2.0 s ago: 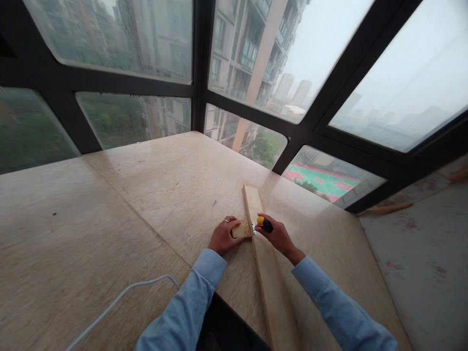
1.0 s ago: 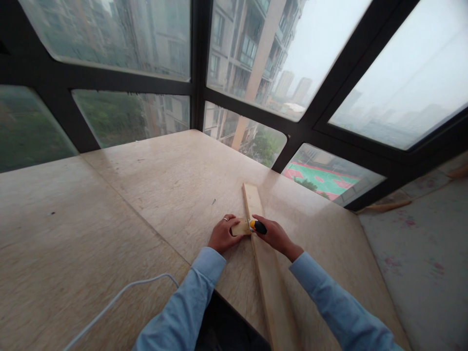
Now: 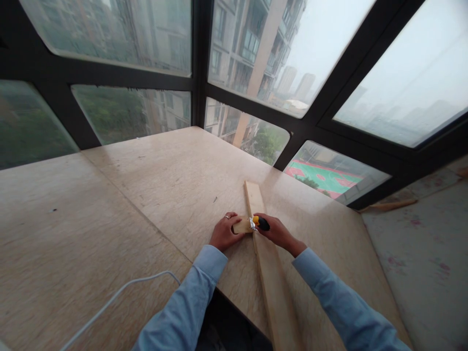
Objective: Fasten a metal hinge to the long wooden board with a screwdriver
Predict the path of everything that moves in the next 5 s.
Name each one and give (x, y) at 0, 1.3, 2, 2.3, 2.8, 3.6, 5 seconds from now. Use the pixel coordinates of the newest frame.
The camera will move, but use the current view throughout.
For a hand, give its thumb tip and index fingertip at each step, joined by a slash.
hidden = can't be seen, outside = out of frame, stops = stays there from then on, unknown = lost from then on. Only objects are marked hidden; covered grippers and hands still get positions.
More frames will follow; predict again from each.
yellow and black screwdriver: (260, 222) (263, 224) (261, 227) (267, 224) (268, 225) (249, 210) (230, 201)
small wooden block: (241, 226) (231, 218) (231, 218) (232, 217) (239, 221) (226, 222) (206, 219)
left hand: (243, 233)/(242, 220) (253, 231)/(253, 215) (256, 229)/(256, 217) (256, 229)/(256, 217) (253, 231)/(248, 216) (232, 226)/(224, 216) (221, 223)/(226, 219)
right hand: (256, 227)/(252, 217) (259, 229)/(256, 216) (263, 231)/(257, 219) (266, 228)/(261, 215) (266, 228)/(262, 216) (247, 214)/(243, 207) (228, 206)/(232, 192)

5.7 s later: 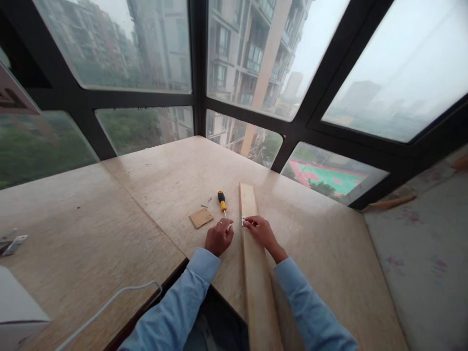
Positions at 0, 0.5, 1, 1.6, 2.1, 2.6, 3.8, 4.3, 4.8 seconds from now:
yellow and black screwdriver: (223, 204) (223, 204) (223, 204) (223, 204) (223, 204) (223, 204) (220, 200) (234, 184) (281, 202)
small metal screw: hidden hidden hidden (245, 207) (214, 211) hidden (209, 208) stops
left hand: (230, 227)/(233, 223) (241, 234)/(243, 223) (244, 235)/(246, 225) (244, 237)/(245, 226) (245, 238)/(244, 231) (242, 235)/(246, 224) (244, 236)/(246, 232) (245, 235)/(244, 225) (243, 233)/(243, 222)
right hand: (246, 222)/(245, 220) (245, 217)/(244, 219) (246, 217)/(244, 218) (250, 208)/(248, 209) (213, 213)/(214, 214) (204, 232)/(203, 231) (219, 204)/(223, 201) (232, 187)/(232, 191) (278, 205)/(277, 201)

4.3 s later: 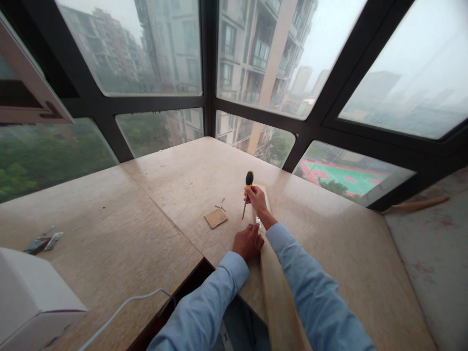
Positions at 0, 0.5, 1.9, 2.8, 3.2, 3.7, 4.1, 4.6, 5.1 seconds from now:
yellow and black screwdriver: (249, 185) (298, 203) (294, 204) stops
left hand: (260, 236)/(259, 226) (258, 234)/(258, 222) (268, 232)/(263, 226) stops
right hand: (247, 188)/(246, 192) (295, 206)/(294, 202) (286, 211)/(288, 207) (286, 210)/(287, 201) (285, 209)/(286, 198) (283, 210)/(288, 200) (282, 213)/(287, 198) (283, 211)/(286, 202) (282, 211)/(288, 205)

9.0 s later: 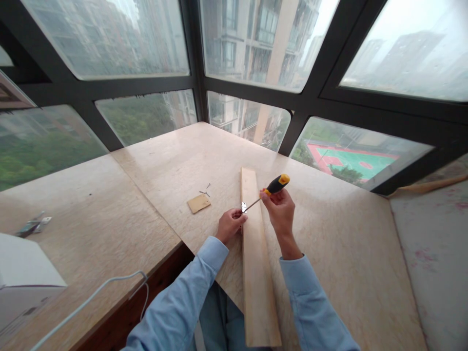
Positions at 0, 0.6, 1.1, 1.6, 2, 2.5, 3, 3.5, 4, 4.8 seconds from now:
yellow and black screwdriver: (271, 189) (270, 192) (270, 191) (269, 191) (268, 190) (288, 194) (247, 203) stops
right hand: (262, 193)/(269, 190) (259, 197)/(271, 186) (258, 195)/(268, 190) (259, 195)/(267, 192) (257, 195)/(265, 187) (279, 191)/(284, 184) (244, 208)/(247, 211) stops

